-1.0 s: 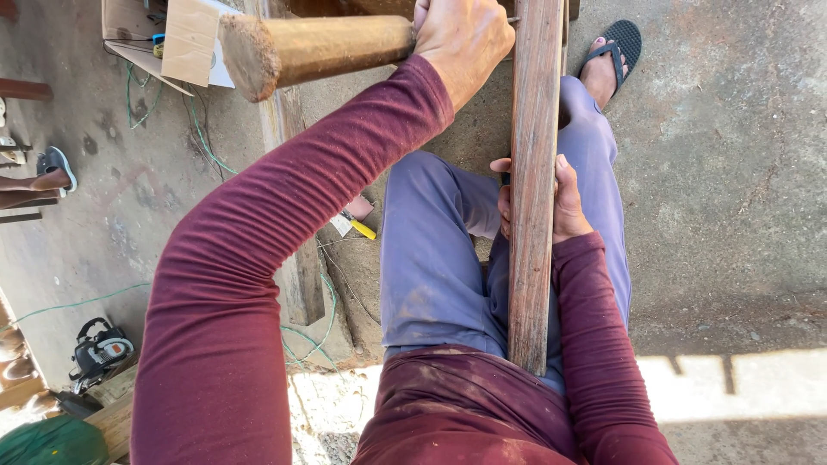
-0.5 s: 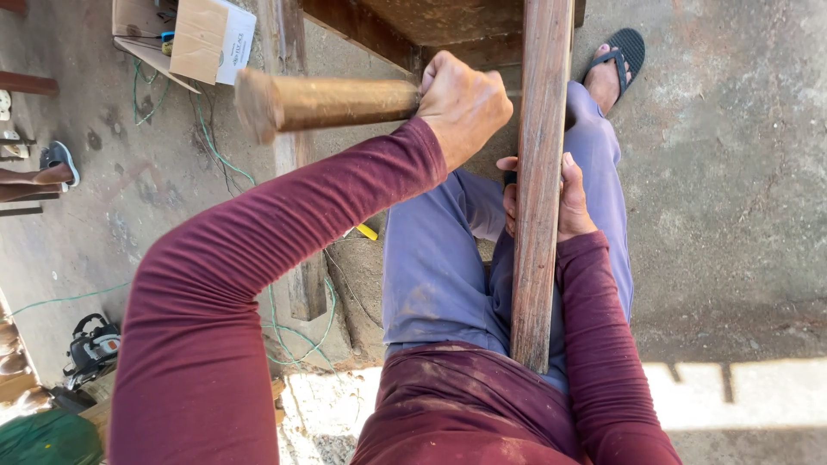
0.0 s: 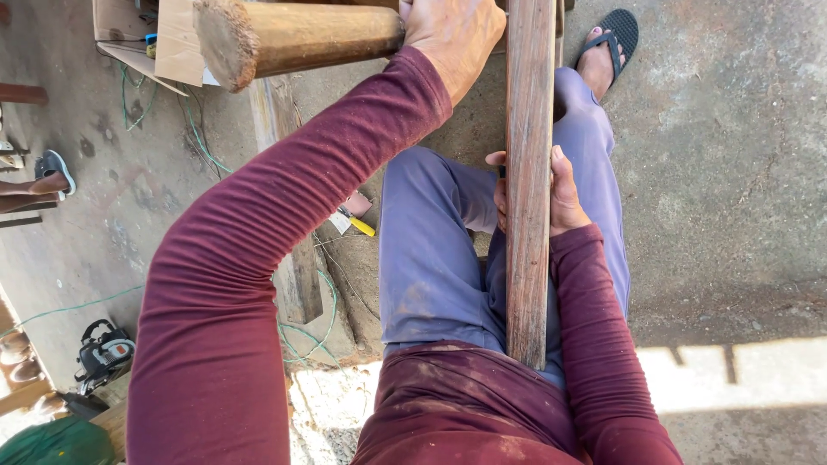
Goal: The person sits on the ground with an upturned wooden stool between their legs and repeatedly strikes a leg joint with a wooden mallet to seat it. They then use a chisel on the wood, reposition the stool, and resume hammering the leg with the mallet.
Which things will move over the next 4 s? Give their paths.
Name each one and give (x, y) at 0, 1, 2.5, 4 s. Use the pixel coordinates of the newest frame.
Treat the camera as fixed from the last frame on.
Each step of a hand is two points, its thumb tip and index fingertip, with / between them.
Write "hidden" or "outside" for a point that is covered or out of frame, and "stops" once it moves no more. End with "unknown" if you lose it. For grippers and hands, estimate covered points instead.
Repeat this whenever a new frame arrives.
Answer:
wide chisel with wooden handle: (362, 32) (384, 126) (406, 82) (449, 57)
wooden stool: (530, 103) (535, 113) (540, 141) (538, 180)
left hand: (455, 28)/(460, 38) (477, 115)/(464, 108) (491, 84)/(483, 84) (507, 99)/(519, 79)
right hand: (565, 149)/(492, 163) (569, 151)/(498, 163) (571, 142)/(508, 156) (573, 137)/(517, 154)

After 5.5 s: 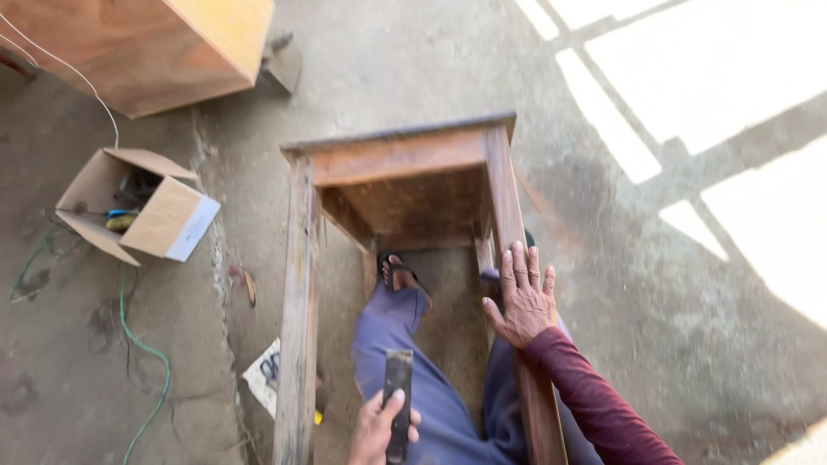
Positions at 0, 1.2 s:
wide chisel with wooden handle: (397, 407) (447, 339)
wooden stool: (413, 207) (384, 209)
left hand: (401, 393)/(409, 399) (422, 292)/(438, 295)
right hand: (486, 301)/(511, 251) (456, 428)/(461, 391)

